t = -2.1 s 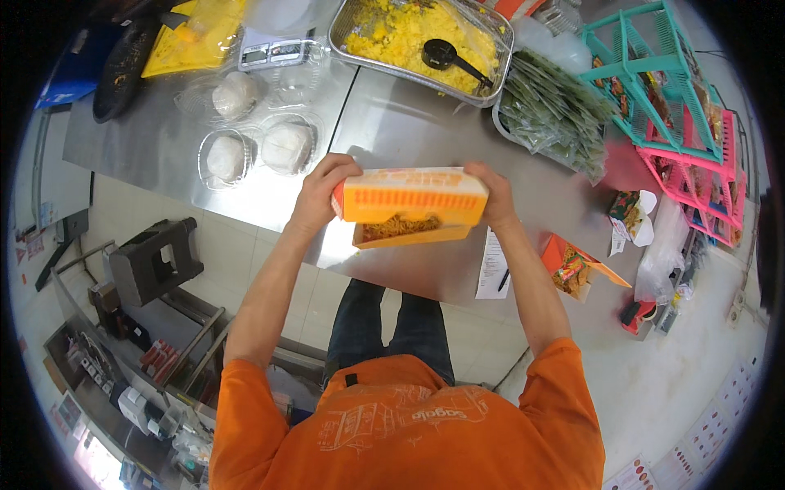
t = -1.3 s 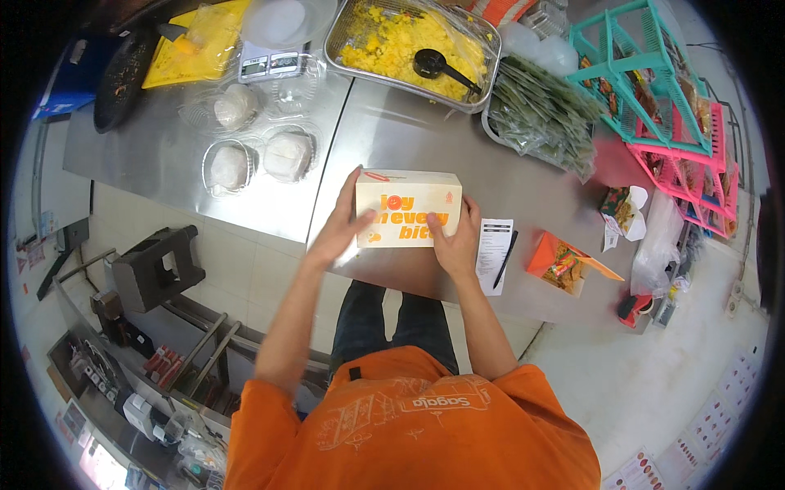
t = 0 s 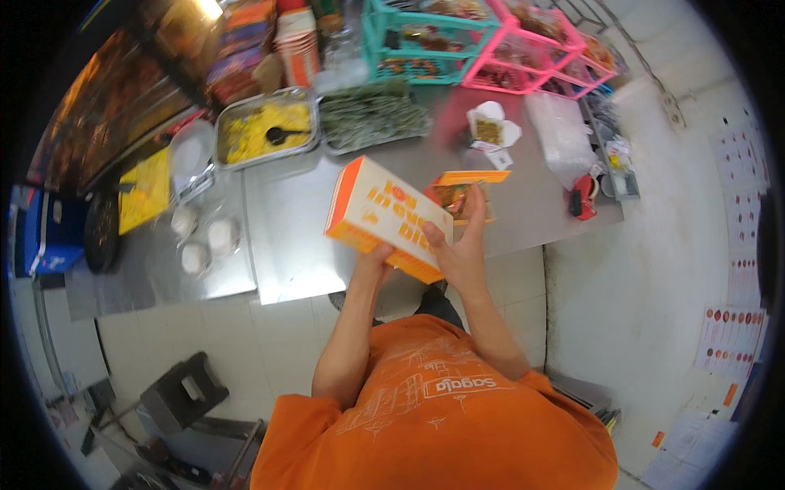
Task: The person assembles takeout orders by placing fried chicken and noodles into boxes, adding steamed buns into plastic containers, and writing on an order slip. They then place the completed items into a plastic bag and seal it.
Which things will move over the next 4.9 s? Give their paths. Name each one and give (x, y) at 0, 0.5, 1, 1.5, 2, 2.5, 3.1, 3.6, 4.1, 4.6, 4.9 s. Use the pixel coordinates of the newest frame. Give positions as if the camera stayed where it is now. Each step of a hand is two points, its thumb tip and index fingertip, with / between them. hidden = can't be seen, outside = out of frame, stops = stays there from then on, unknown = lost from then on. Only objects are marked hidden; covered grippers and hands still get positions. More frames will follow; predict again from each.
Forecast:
orange and white takeout box: (390, 220) (541, 246) (552, 213) (549, 195) (565, 187) (552, 200) (540, 211) stops
orange and white takeout box: (461, 197) (461, 197) (461, 197) (461, 197) (461, 197) (461, 197) (461, 197) (456, 192) (458, 205) (458, 206) (509, 226)
left hand: (394, 244)/(389, 205) (528, 238)/(511, 206) (548, 209)/(530, 189) (541, 185)/(534, 187) (552, 179)/(551, 185) (546, 189)/(527, 174) (448, 209)/(414, 201) (422, 189)/(421, 176) (406, 212)/(426, 189) (436, 207)/(418, 193) (485, 226)/(465, 205)
right hand: (422, 228)/(447, 188) (556, 238)/(562, 228) (588, 203)/(584, 206) (571, 223)/(568, 227) (574, 201)/(569, 204) (579, 204)/(570, 196) (504, 203)/(514, 186) (481, 189)/(479, 172) (497, 207)/(481, 190) (471, 212)/(483, 193) (522, 221)/(518, 205)

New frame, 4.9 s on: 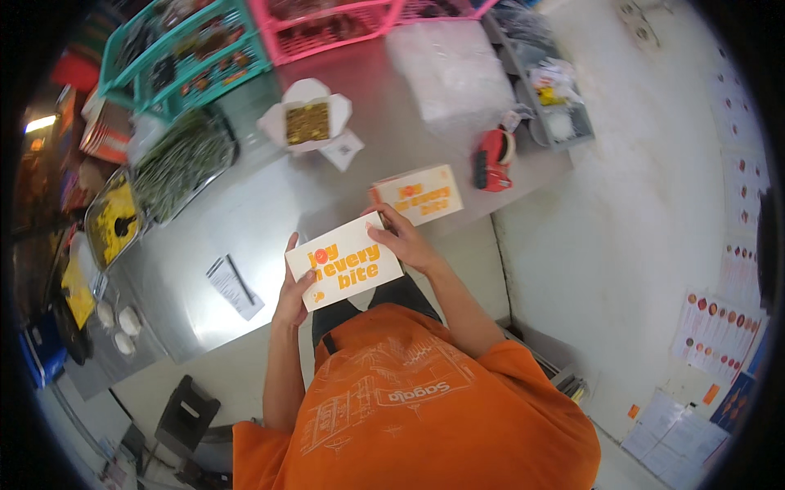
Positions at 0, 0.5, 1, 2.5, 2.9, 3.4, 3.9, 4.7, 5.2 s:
orange and white takeout box: (343, 261) (409, 207) (441, 193) (270, 239) stops
clear plastic container with white bun: (129, 321) (129, 321) (129, 321) (129, 321) (129, 321) (129, 321) (145, 331) (168, 334) (164, 337)
white paper order slip: (233, 288) (233, 288) (233, 288) (230, 291) (221, 290) (215, 286) stops
left hand: (313, 268)/(296, 237) (363, 212)/(368, 205) (385, 195)/(396, 191) (230, 272)/(215, 275) (214, 286)/(208, 285) (167, 335)/(178, 334) (167, 329)/(163, 331) (189, 342)/(195, 338) (178, 350)/(188, 341)
right hand: (372, 239)/(368, 214) (489, 185)/(484, 187) (439, 209)/(440, 218) (348, 199)/(357, 190) (478, 190)/(476, 190) (307, 280)/(306, 279) (176, 277)/(184, 278) (193, 321)/(197, 301) (192, 320)/(201, 324)

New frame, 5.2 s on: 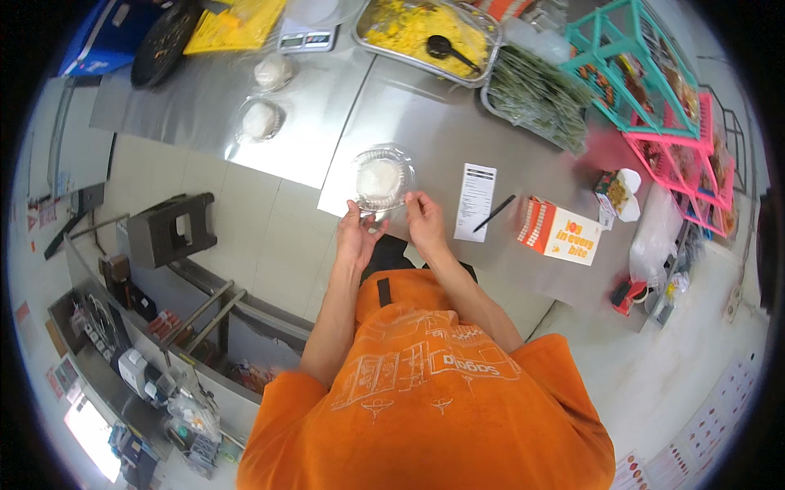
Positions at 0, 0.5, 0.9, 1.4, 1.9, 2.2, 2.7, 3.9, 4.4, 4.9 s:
clear plastic container with white bun: (380, 180) (567, 262) (609, 289) (628, 280) (645, 288) (646, 301) (636, 299) (577, 235) stops
clear plastic container with white bun: (260, 120) (260, 120) (260, 120) (260, 120) (260, 120) (260, 120) (260, 120) (260, 120) (353, 161) (378, 188)
left hand: (352, 199)/(367, 201) (516, 258)/(518, 233) (603, 278)/(595, 251) (628, 269)/(618, 245) (646, 284)/(640, 251) (644, 283)/(635, 261) (636, 285)/(629, 266) (272, 136)/(247, 152) (355, 157)/(330, 146) (346, 187)/(350, 173)
right hand: (409, 194)/(402, 202) (561, 269)/(554, 273) (626, 300)/(623, 302) (599, 305)/(595, 304) (632, 313)/(620, 316) (631, 326)/(629, 323) (634, 310)/(629, 310) (489, 282)/(491, 281) (413, 127)/(410, 134) (405, 176)/(416, 176)

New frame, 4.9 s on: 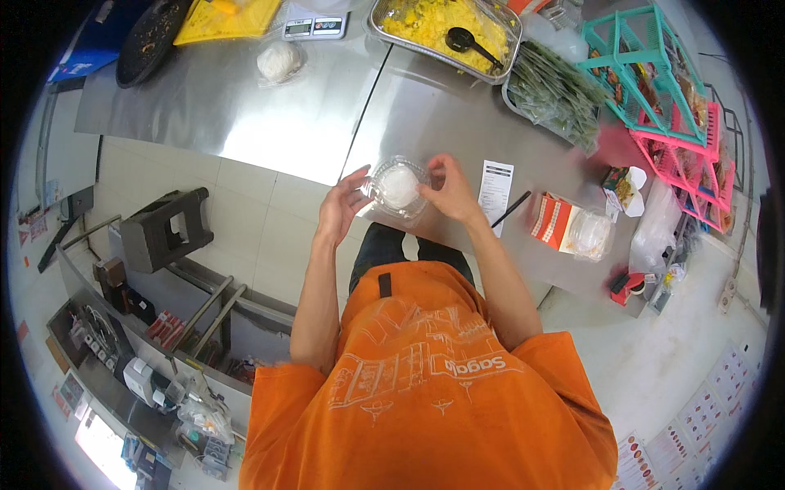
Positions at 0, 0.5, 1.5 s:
clear plastic container with white bun: (399, 186) (418, 184) (627, 304)
left hand: (362, 185)/(365, 168) (380, 188)/(385, 190) (624, 299)/(610, 262)
right hand: (424, 173)/(433, 172) (443, 204)/(434, 204) (625, 296)/(618, 294)

